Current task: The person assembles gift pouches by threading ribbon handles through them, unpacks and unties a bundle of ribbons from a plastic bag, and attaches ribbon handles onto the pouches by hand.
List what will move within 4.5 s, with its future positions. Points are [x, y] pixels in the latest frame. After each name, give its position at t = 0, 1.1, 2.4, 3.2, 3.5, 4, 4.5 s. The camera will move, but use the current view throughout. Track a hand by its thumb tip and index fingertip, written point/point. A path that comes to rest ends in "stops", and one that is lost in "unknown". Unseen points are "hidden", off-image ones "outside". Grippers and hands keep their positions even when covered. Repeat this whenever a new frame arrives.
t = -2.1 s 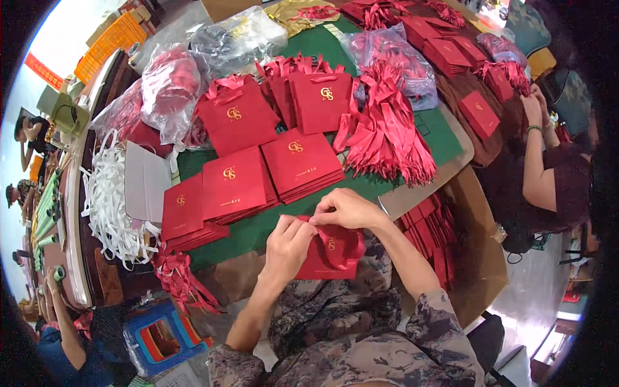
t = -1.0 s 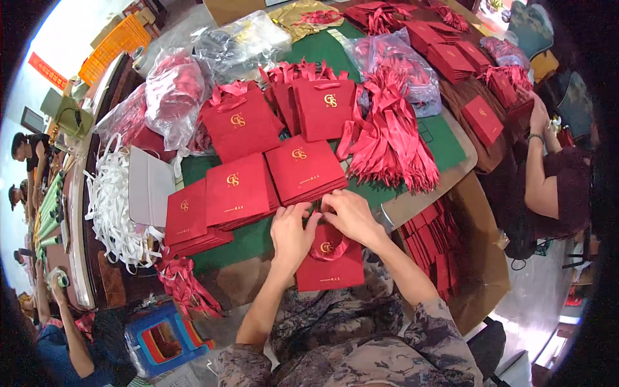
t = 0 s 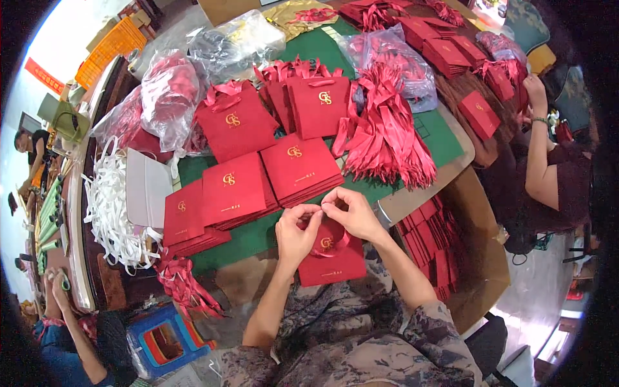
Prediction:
red gift pouch with gold logo: [331, 253] [329, 264] [313, 248] [316, 251] stops
red satin ribbon handle: [331, 253] [335, 203] [295, 202] [296, 204] [293, 210] [292, 215] [290, 217]
left hand: [316, 212]/[314, 207] [324, 278]/[309, 257] [353, 271]/[342, 241] [320, 235]/[311, 221] [320, 238]/[314, 226] [319, 243]/[320, 234] [317, 239]/[314, 230]
right hand: [325, 206]/[326, 204] [343, 179]/[345, 174] [370, 172]/[370, 162] [335, 235]/[336, 230] stops

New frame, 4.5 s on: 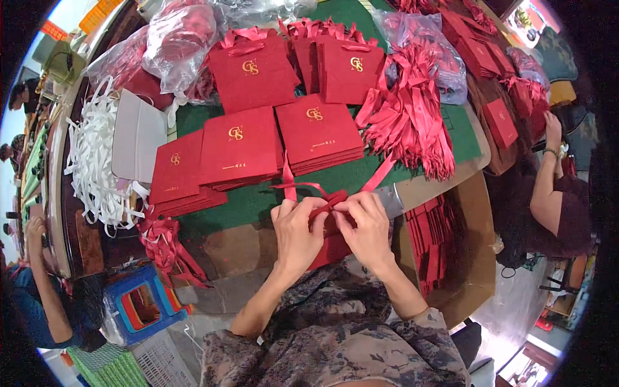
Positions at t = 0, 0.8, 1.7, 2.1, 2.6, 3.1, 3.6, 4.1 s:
red gift pouch with gold logo: [323, 230] [316, 235] [314, 229] [308, 228] [308, 228] [308, 228] [309, 230] [312, 232]
red satin ribbon handle: [378, 176] [378, 175] [343, 225] [335, 223] [341, 253] [338, 235] [329, 210] [329, 208]
left hand: [324, 213]/[322, 204] [328, 226]/[332, 218] [313, 205]/[306, 197] [335, 233]/[344, 223] [330, 259]/[337, 228] [342, 253]/[344, 243] [277, 221]/[273, 207] [284, 221]/[281, 213]
right hand: [339, 214]/[342, 206] [336, 214]/[341, 210] [355, 241]/[364, 234] [352, 238]/[360, 234] [366, 248]/[368, 237] [354, 261]/[355, 250] [323, 236]/[319, 223] [307, 224]/[310, 218]

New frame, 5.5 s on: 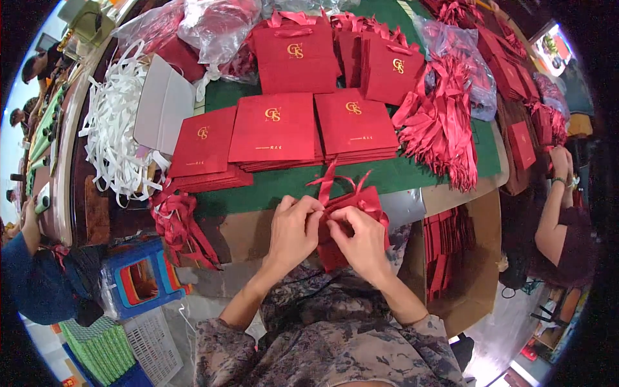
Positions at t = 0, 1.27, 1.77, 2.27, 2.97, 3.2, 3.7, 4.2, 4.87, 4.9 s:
red gift pouch with gold logo: [346, 229] [346, 245] [346, 245] [348, 242] [350, 238] [351, 244] [347, 250] [366, 86] [380, 75] [381, 75]
red satin ribbon handle: [339, 179] [335, 181] [345, 191] [337, 187] [346, 186] [349, 187] [340, 186] [358, 41] hidden hidden
red satin ribbon handle: [379, 221] [362, 250] [358, 250] [356, 248] [360, 239] [365, 238] [361, 224] [379, 54] [386, 49] [387, 49]
left hand: [316, 214]/[317, 210] [334, 206]/[329, 198] [328, 201]/[325, 193] [343, 209]/[338, 202] [333, 234]/[319, 202] [337, 248]/[327, 219] [326, 237]/[322, 215] [346, 67]/[342, 47] [364, 60]/[347, 42] [363, 59]/[345, 40]
right hand: [331, 222]/[335, 214] [341, 193]/[345, 191] [387, 205]/[390, 199] [353, 201]/[352, 199] [363, 187]/[364, 189] [366, 176]/[366, 178] [386, 167]/[385, 161] [389, 140]/[391, 129] [364, 160]/[380, 126] [364, 160]/[379, 126]

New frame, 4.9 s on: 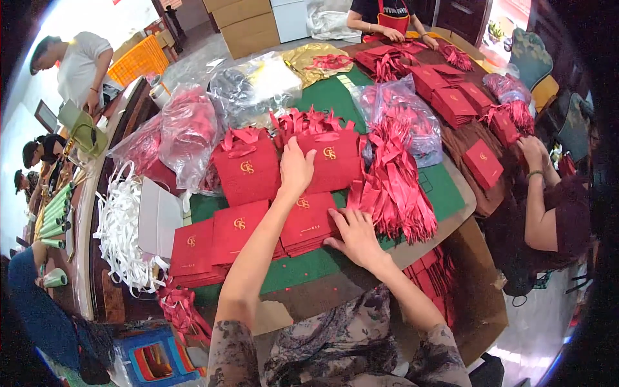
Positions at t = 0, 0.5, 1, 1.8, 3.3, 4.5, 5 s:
red gift pouch with gold logo: [308, 217] [308, 217] [319, 217] [317, 229] [310, 296] [314, 305] [315, 306]
red satin ribbon handle: hidden hidden hidden [352, 197] [360, 234] [355, 259] [354, 260]
left hand: [311, 151]/[293, 138] [300, 193]/[297, 182] [309, 205]/[305, 191] [308, 235]/[312, 217] [306, 333]/[307, 324] [315, 292]/[310, 283] [316, 294]/[314, 287]
right hand: [328, 241]/[334, 210] [339, 201]/[340, 188] [340, 178]/[338, 162] [358, 212]/[358, 204] [347, 270]/[348, 260] [328, 288]/[334, 287] [326, 290]/[331, 289]

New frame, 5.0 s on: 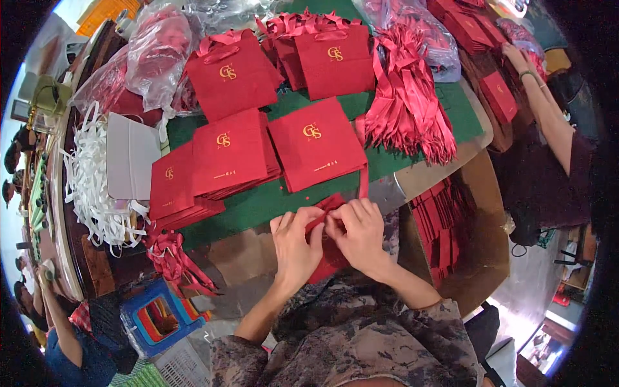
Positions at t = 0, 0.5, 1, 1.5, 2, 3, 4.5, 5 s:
red satin ribbon handle: [364, 181] [367, 180] [363, 180] [333, 216] [345, 238] [346, 231] [324, 206] [325, 203]
left hand: [319, 224]/[317, 215] [324, 226]/[320, 218] [332, 236]/[335, 234] [327, 228]/[323, 225] [311, 214]/[307, 204] [316, 227]/[316, 221] [288, 232]/[285, 221] [290, 231]/[290, 225]
right hand: [331, 218]/[337, 216] [337, 224]/[340, 217] [343, 224]/[343, 221] [339, 195]/[343, 189] [361, 251]/[368, 242] [373, 242]/[378, 236] [314, 234]/[316, 228] [309, 237]/[311, 232]

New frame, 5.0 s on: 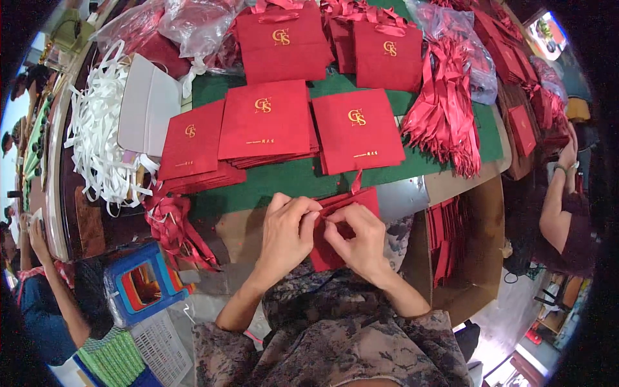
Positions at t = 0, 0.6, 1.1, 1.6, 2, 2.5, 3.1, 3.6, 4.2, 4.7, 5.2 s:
red gift pouch with gold logo: [342, 229] [350, 226] [353, 224] [342, 236] [344, 235] [344, 238] [347, 239] [352, 246] [350, 244] [354, 237] [365, 234]
red satin ribbon handle: [355, 192] [355, 191] [359, 191] [346, 240] [349, 235] [347, 236] [352, 235] [343, 232] [353, 235] [359, 231] [369, 220]
left hand: [314, 214]/[316, 209] [319, 211]/[320, 208] [320, 220]/[321, 209] [331, 234]/[337, 226] [330, 234]/[341, 223] [330, 228]/[337, 223] [337, 230]/[345, 221] [342, 217]/[337, 211] [341, 205]/[334, 196] [358, 215]/[355, 208] [353, 243]/[345, 200]
right hand: [332, 224]/[336, 219] [328, 221]/[334, 215] [336, 222]/[341, 216] [346, 220]/[349, 215] [347, 220]/[347, 217] [348, 218]/[350, 216] [349, 218]/[351, 214] [355, 192]/[358, 192] [395, 195]/[397, 190] [366, 206]/[362, 204] [389, 184]/[386, 184]

